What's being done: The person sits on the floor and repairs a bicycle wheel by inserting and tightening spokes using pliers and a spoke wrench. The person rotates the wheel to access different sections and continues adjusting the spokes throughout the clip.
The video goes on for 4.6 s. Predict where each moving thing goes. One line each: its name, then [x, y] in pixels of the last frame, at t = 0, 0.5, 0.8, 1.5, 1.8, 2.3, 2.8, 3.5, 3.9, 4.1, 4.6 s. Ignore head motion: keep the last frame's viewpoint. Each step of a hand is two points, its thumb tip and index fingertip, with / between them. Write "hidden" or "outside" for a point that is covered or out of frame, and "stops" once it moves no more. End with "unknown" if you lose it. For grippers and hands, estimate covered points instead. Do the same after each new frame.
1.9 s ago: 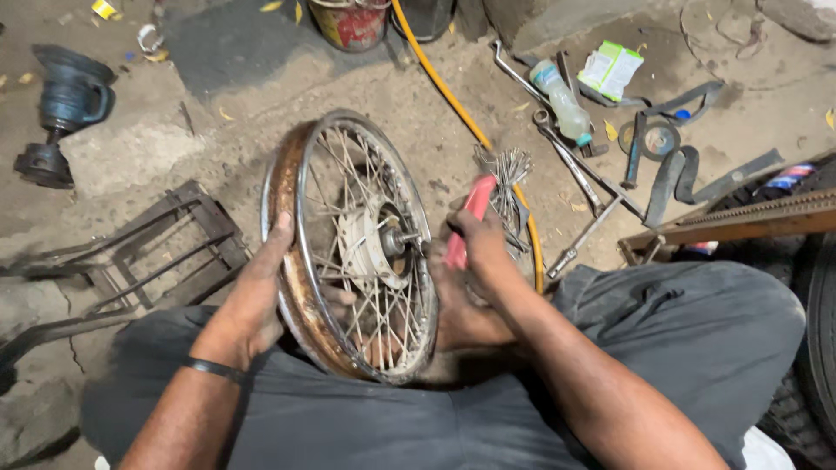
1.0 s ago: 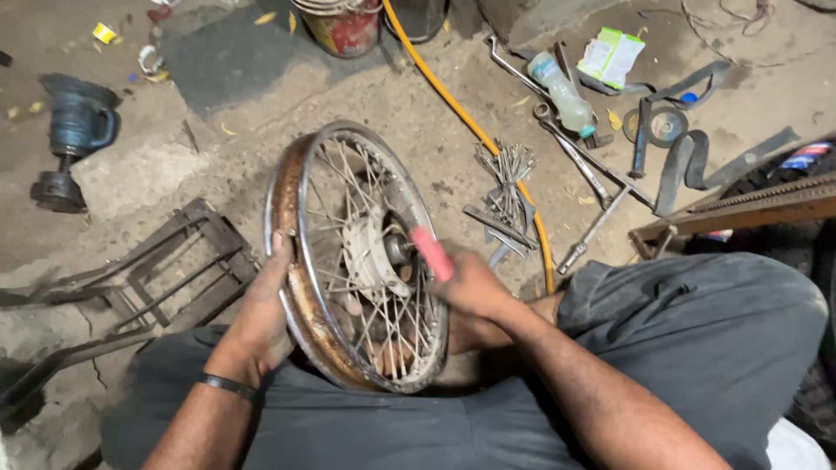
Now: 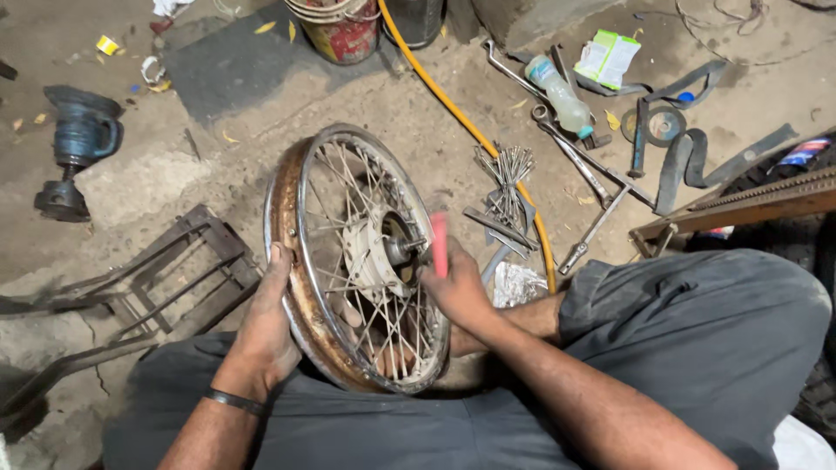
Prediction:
red-handled pliers: [439, 235] [421, 250] [408, 259] [437, 239] [414, 262] [418, 244] [427, 323] [424, 329] [410, 337] [409, 343] [413, 337]
left hand: [277, 251]/[326, 263] [278, 254]/[325, 267] [284, 254]/[326, 276] [287, 250]/[323, 271] [283, 250]/[327, 262] [294, 249]/[344, 258] [276, 243]/[337, 255] [267, 245]/[329, 249] [272, 242]/[331, 242] stops
right hand: [421, 287]/[427, 258] [421, 287]/[431, 262] [420, 296]/[430, 268] [430, 289]/[430, 279] [396, 316]/[401, 308] [401, 303]/[403, 298] [465, 367]/[440, 363] [456, 371]/[440, 378] [442, 397]/[444, 389] [432, 406]/[441, 396] [443, 365]/[427, 351]

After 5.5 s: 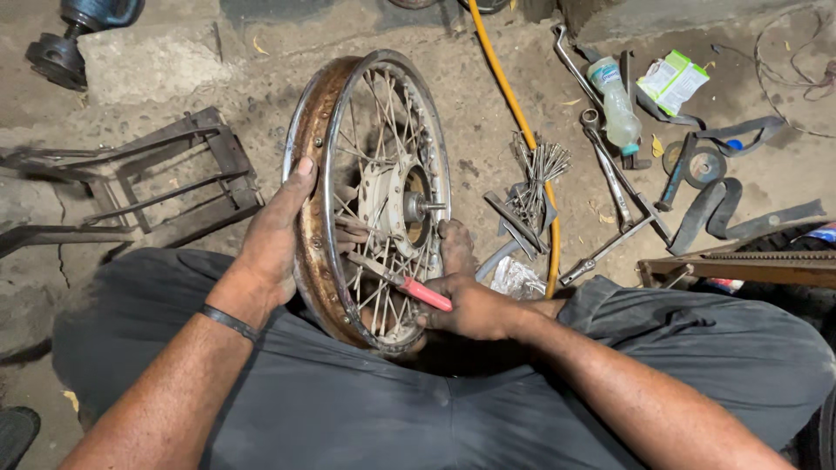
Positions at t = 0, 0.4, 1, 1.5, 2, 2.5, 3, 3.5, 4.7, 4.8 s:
rusty spoked wheel: [367, 202] [367, 203] [367, 202] [370, 204] [364, 204] [359, 203] [375, 189] [380, 183] [477, 226] [479, 226]
red-handled pliers: [406, 285] [406, 290] [409, 277] [399, 282] [400, 287] [439, 294] [513, 287] [509, 306] stops
slim metal spoke wrench: [516, 222] [516, 222] [516, 222] [516, 222] [516, 222] [516, 222] [516, 222] [524, 211] [583, 211] [593, 215]
left hand: [298, 164]/[348, 197] [296, 169]/[344, 203] [303, 170]/[341, 197] [310, 174]/[341, 206] [296, 206]/[331, 237] [286, 203]/[311, 227] [314, 201]/[336, 243] [333, 206]/[345, 251] [489, 184]/[504, 225] [495, 187]/[507, 231]
right hand: [421, 322]/[417, 310] [423, 313]/[423, 295] [417, 307]/[421, 292] [409, 316]/[407, 297] [399, 325]/[400, 303] [442, 333]/[426, 316] [494, 273]/[511, 284] [551, 224]/[569, 214] [589, 221]/[590, 204] [595, 229]/[595, 210]

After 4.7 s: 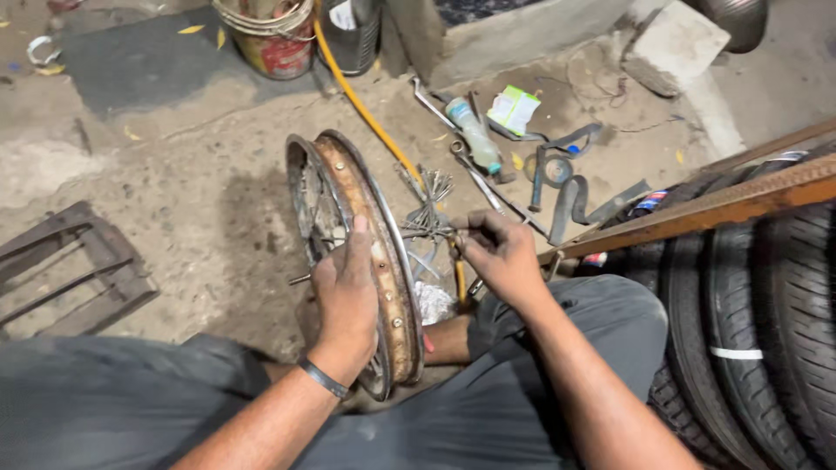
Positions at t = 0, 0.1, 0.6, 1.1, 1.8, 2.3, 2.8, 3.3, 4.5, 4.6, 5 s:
rusty spoked wheel: [355, 261] [359, 261] [367, 258] [368, 256] [374, 243] [370, 232] [371, 242] [369, 246] [284, 270] [263, 274] [244, 278]
slim metal spoke wrench: [447, 228] [449, 230] [416, 262] [411, 263] hidden hidden hidden hidden [439, 231] [426, 233] [405, 238]
left hand: [355, 223]/[381, 255] [362, 224]/[386, 259] [378, 222]/[390, 265] [376, 223]/[399, 251] [405, 237]/[420, 229] [411, 232]/[422, 229] [409, 237]/[419, 235] [409, 235]/[421, 233] [164, 263]/[224, 267] [146, 266]/[180, 284] [114, 278]/[134, 290]
right hand: [459, 235]/[456, 221] [461, 241]/[457, 225] [414, 281]/[414, 259] [411, 280]/[412, 257] [431, 263]/[433, 229] [429, 255]/[432, 235] [426, 265]/[434, 236] [426, 267]/[432, 242] [468, 205]/[477, 211] [453, 211]/[464, 214] [414, 243]/[421, 229]

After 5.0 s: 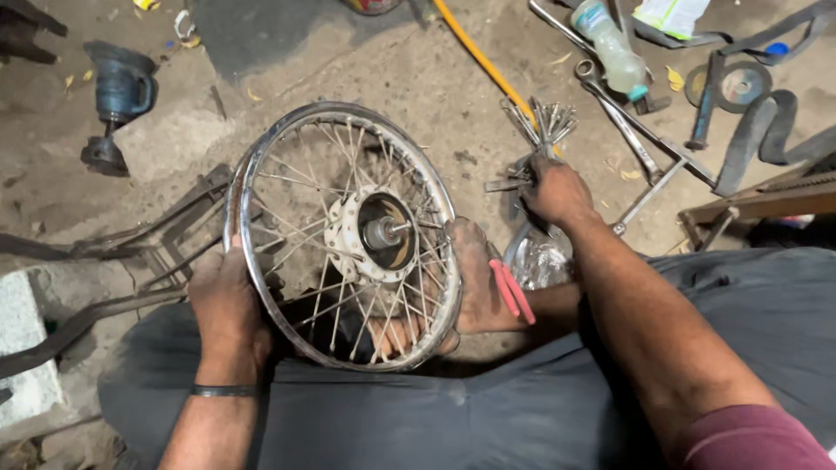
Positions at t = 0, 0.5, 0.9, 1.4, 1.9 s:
left hand: [236, 240]/[253, 250] [233, 237]/[251, 250] [220, 240]/[251, 265] [224, 234]/[261, 249] [245, 235]/[271, 224]
right hand: [527, 190]/[537, 172] [302, 263]/[298, 224] [281, 263]/[306, 243] [384, 168]/[385, 171] [534, 185]/[545, 188]

